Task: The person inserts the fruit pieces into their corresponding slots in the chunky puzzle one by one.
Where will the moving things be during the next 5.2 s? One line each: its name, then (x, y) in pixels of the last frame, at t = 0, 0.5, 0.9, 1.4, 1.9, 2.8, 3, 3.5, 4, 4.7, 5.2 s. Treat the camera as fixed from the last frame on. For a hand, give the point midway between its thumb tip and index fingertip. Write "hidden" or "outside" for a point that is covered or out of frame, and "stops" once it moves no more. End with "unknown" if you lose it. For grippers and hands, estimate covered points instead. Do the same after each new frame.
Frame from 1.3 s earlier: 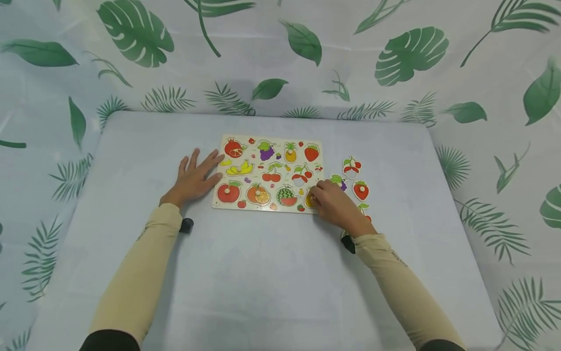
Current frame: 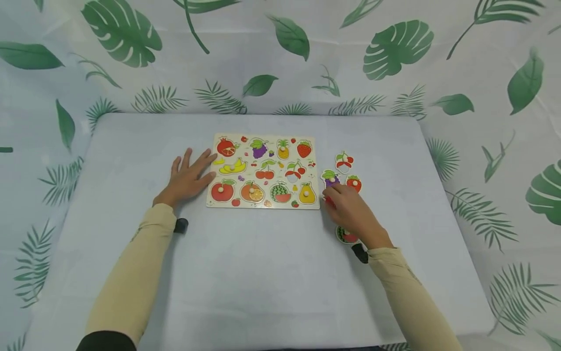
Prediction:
watermelon puzzle piece: (346, 234) (346, 234) (346, 233) (345, 237) (346, 237) (311, 210) (304, 202) (280, 198) stops
right hand: (332, 201) (347, 218) (354, 233) (354, 238) (353, 239) (319, 212) (312, 203) (290, 195) stops

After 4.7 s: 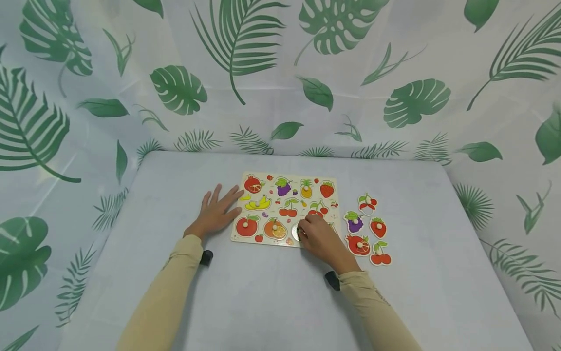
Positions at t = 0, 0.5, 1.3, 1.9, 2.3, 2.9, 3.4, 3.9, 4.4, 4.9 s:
red cherry pair puzzle piece: (380, 255) (380, 255) (380, 255) (380, 255) (380, 255) (380, 255) (379, 253) (378, 253) (378, 253) (376, 243)
right hand: (309, 232) (308, 231) (308, 232) (328, 234) (360, 240) (399, 253) (386, 256) (385, 253) (386, 253) (383, 244)

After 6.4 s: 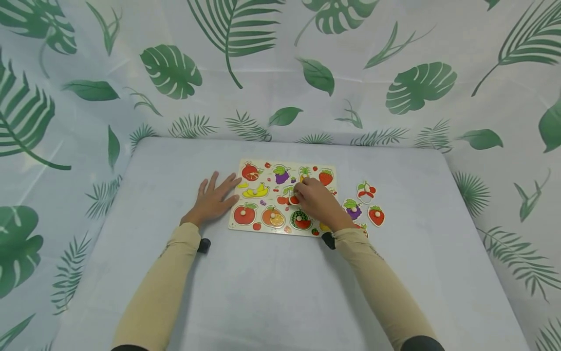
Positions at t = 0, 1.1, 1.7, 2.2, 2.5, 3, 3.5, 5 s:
right hand: (305, 196) (291, 196) (290, 195) (290, 195) (295, 195) (317, 199) (350, 210) (363, 233)

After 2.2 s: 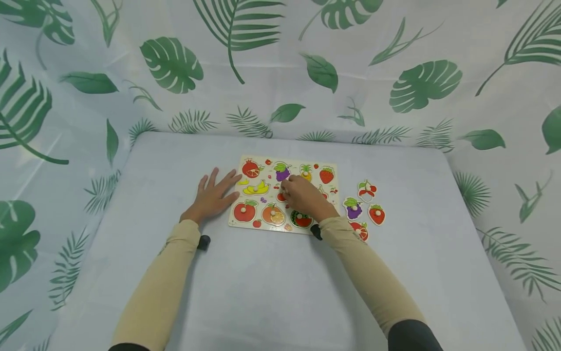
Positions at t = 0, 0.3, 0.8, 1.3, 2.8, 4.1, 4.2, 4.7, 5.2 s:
red pomegranate puzzle piece: (359, 231) (359, 231) (359, 231) (359, 231) (355, 231) (320, 201) (311, 197) (279, 182) (259, 169)
right hand: (291, 193) (296, 193) (318, 197) (351, 209) (364, 232) (328, 203) (320, 199) (288, 184) (268, 168)

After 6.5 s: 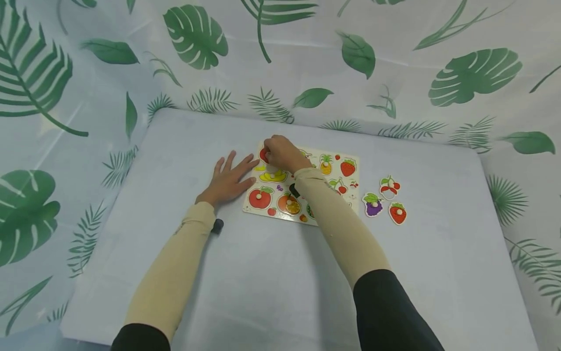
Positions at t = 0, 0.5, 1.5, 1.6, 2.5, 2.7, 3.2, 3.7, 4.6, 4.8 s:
purple grape puzzle piece: (373, 204) (373, 204) (373, 204) (373, 204) (373, 204) (373, 204) (372, 204) (371, 204) (366, 190) (355, 181)
right hand: (277, 155) (276, 155) (293, 154) (299, 154) (387, 190) (394, 202) (384, 206) (383, 205) (378, 192) (367, 184)

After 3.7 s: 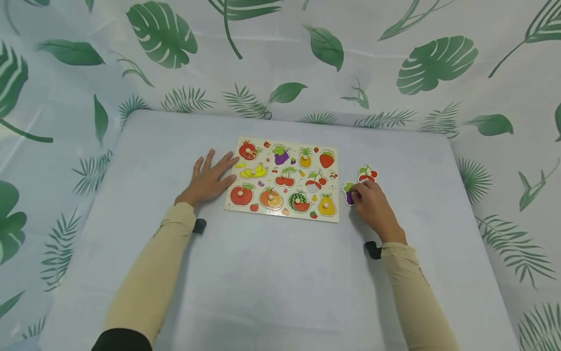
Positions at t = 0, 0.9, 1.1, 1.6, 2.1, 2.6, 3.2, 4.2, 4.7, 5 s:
purple grape puzzle piece: (351, 194) (344, 181) (334, 173) (310, 161) (287, 154) (278, 154) stops
right hand: (361, 195) (355, 182) (344, 174) (319, 162) (296, 155) (287, 154) (288, 155) (294, 153) (335, 156) (367, 168)

